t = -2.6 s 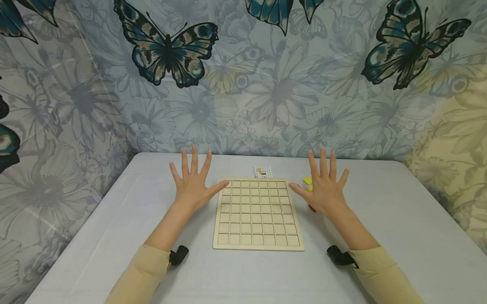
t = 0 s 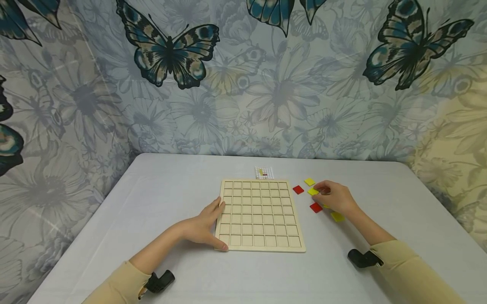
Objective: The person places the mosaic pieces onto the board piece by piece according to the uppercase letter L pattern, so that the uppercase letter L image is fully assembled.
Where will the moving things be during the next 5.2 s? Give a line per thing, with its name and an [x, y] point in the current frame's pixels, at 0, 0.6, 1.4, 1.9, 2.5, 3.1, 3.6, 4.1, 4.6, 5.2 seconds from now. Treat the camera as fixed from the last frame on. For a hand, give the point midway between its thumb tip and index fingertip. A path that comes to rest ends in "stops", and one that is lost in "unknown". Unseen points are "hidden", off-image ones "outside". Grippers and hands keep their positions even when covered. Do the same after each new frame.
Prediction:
yellow square mosaic tile: [313, 192] [313, 192] [285, 187] [256, 187] [247, 190] stops
right hand: [321, 193] [322, 194] [293, 188] [264, 189] [254, 191] [254, 192] [254, 192] [254, 192] [254, 190] [273, 173]

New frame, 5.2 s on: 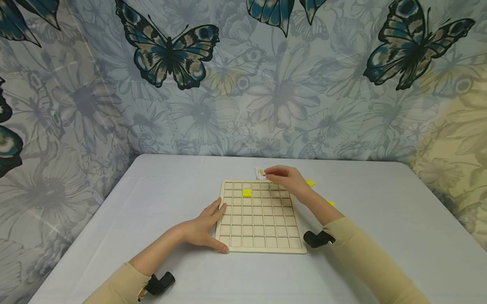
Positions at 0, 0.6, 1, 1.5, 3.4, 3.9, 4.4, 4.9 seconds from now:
yellow square mosaic tile: [311, 182] [311, 182] [311, 182] [311, 182] [310, 182] [304, 181] [290, 183] [274, 190]
right hand: [273, 174] [303, 168] [315, 173] [319, 179] [318, 182] [313, 181] [298, 183] [281, 190]

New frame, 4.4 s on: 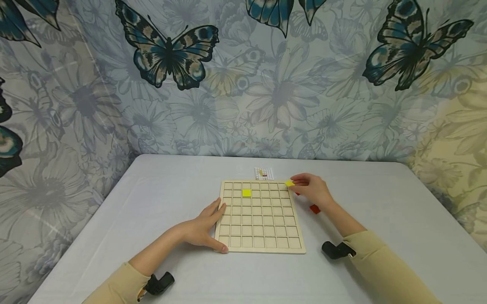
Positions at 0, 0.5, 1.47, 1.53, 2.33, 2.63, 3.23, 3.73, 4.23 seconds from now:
yellow square mosaic tile: [290, 183] [273, 190] [251, 201] [251, 201] [247, 201] stops
right hand: [298, 184] [281, 191] [258, 204] [258, 204] [254, 203] [254, 203] [256, 202] [271, 190] [292, 186]

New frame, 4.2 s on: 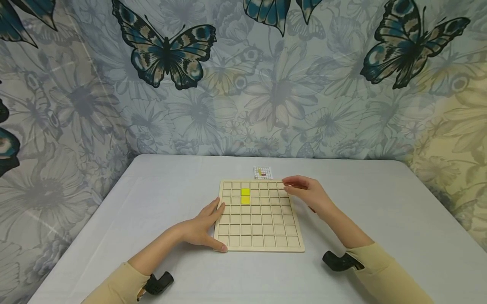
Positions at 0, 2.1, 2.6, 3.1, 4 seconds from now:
yellow square mosaic tile: hidden [327, 202] [322, 201] [307, 202] [269, 208]
right hand: [291, 185] [334, 204] [331, 202] [315, 202] [277, 210]

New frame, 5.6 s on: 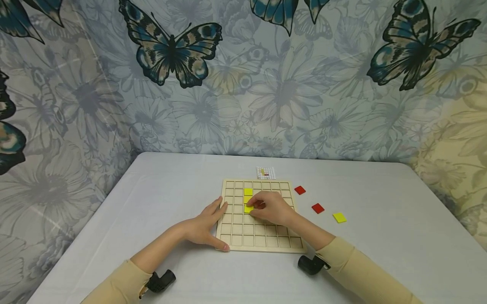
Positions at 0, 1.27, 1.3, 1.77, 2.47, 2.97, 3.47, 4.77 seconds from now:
right hand: [255, 211] [262, 207] [263, 206] [283, 207] [317, 209] [338, 212] [345, 218] [343, 220]

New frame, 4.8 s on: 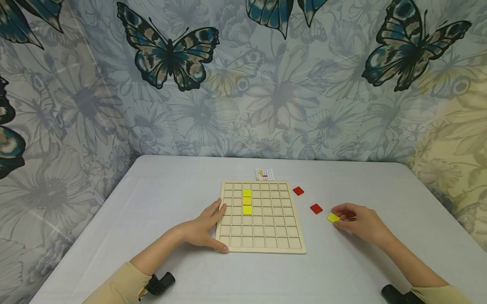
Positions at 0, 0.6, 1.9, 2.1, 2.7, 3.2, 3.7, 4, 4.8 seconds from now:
yellow square mosaic tile: [333, 218] [325, 218] [277, 221] [271, 221] [251, 221] [248, 221] stops
right hand: [340, 220] [332, 219] [284, 222] [278, 223] [258, 224] [255, 224] stops

